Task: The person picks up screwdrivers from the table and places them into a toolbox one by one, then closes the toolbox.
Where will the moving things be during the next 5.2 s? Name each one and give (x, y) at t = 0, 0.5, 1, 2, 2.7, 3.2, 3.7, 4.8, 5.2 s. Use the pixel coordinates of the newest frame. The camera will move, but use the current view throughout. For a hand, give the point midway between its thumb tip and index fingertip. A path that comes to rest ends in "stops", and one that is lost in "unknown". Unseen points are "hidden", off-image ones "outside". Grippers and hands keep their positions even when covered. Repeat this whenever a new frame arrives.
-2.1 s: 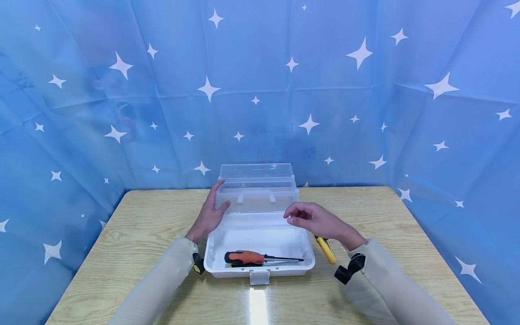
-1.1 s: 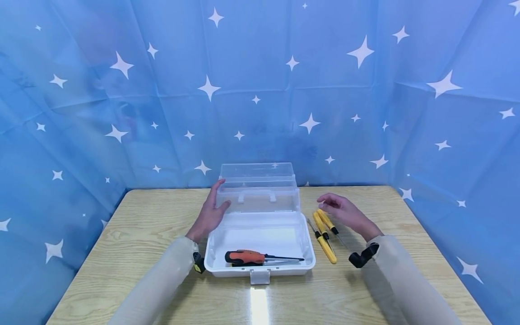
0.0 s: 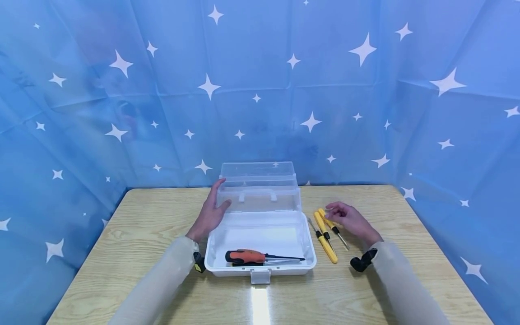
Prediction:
small yellow screwdriver with black collar: (333, 227) (333, 227) (334, 228) (337, 222) (337, 218) (338, 218) (338, 218) (333, 205) (327, 196)
right hand: (333, 213) (331, 216) (332, 217) (335, 211) (337, 207) (336, 207) (336, 207) (330, 194) (324, 186)

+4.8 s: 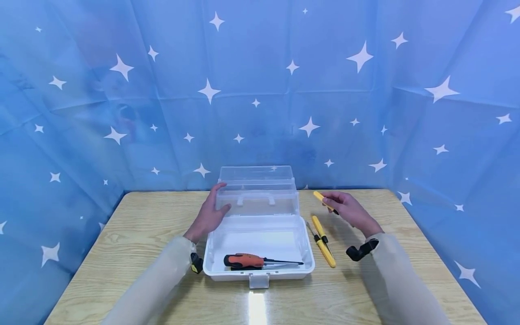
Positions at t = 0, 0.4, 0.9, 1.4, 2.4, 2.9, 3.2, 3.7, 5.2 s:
small yellow screwdriver with black collar: (331, 209) (326, 199) (320, 192) (310, 185) (283, 180) (275, 182) (271, 183) (265, 186) (263, 192)
right hand: (328, 197) (322, 190) (316, 183) (307, 177) (281, 178) (272, 180) (268, 181) (263, 185) (263, 192)

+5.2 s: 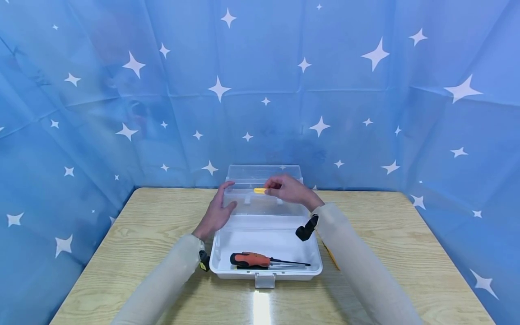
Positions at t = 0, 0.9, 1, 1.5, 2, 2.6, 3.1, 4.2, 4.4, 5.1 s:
right hand: (271, 192) (271, 193) (271, 193) (272, 193) (273, 190) (278, 185) (290, 182) (335, 180) (342, 185) (348, 201)

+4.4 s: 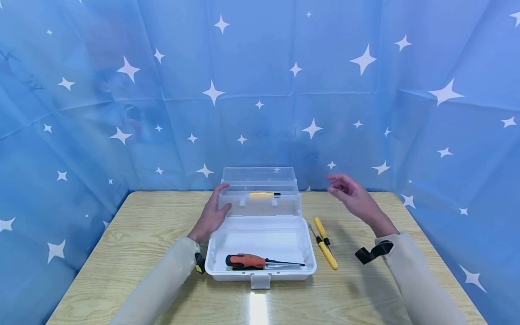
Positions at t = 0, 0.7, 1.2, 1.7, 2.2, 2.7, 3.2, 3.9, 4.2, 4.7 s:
right hand: (334, 185) (341, 200) (338, 210) (332, 216) (329, 221) (326, 224) (326, 224) (329, 223) (330, 222) (332, 220)

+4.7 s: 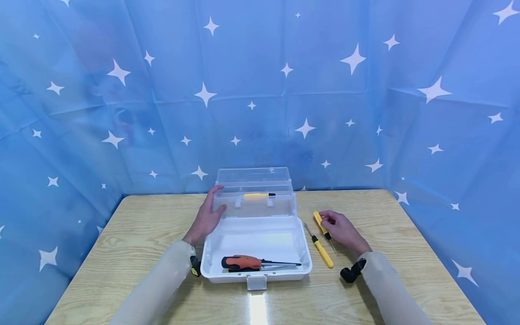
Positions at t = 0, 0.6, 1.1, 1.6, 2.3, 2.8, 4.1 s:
small yellow screwdriver with black collar: (326, 233) (329, 228) (332, 225) (332, 224) (331, 218) (330, 214) (325, 201)
right hand: (327, 218) (329, 214) (331, 212) (329, 211) (327, 205) (327, 200) (322, 188)

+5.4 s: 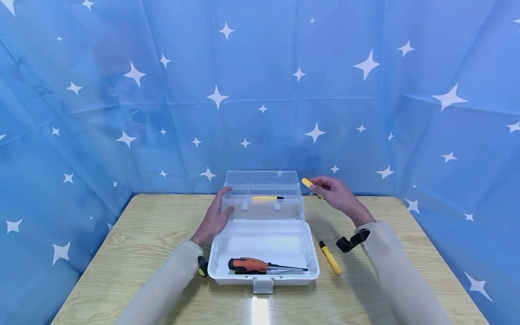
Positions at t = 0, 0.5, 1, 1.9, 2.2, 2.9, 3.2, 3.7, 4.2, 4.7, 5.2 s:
small yellow screwdriver with black collar: (319, 195) (312, 192) (303, 189) (286, 186) (281, 186) (272, 188) (269, 189) (267, 190) stops
right hand: (315, 185) (307, 183) (298, 183) (281, 181) (276, 182) (267, 186) (265, 188) (264, 192) stops

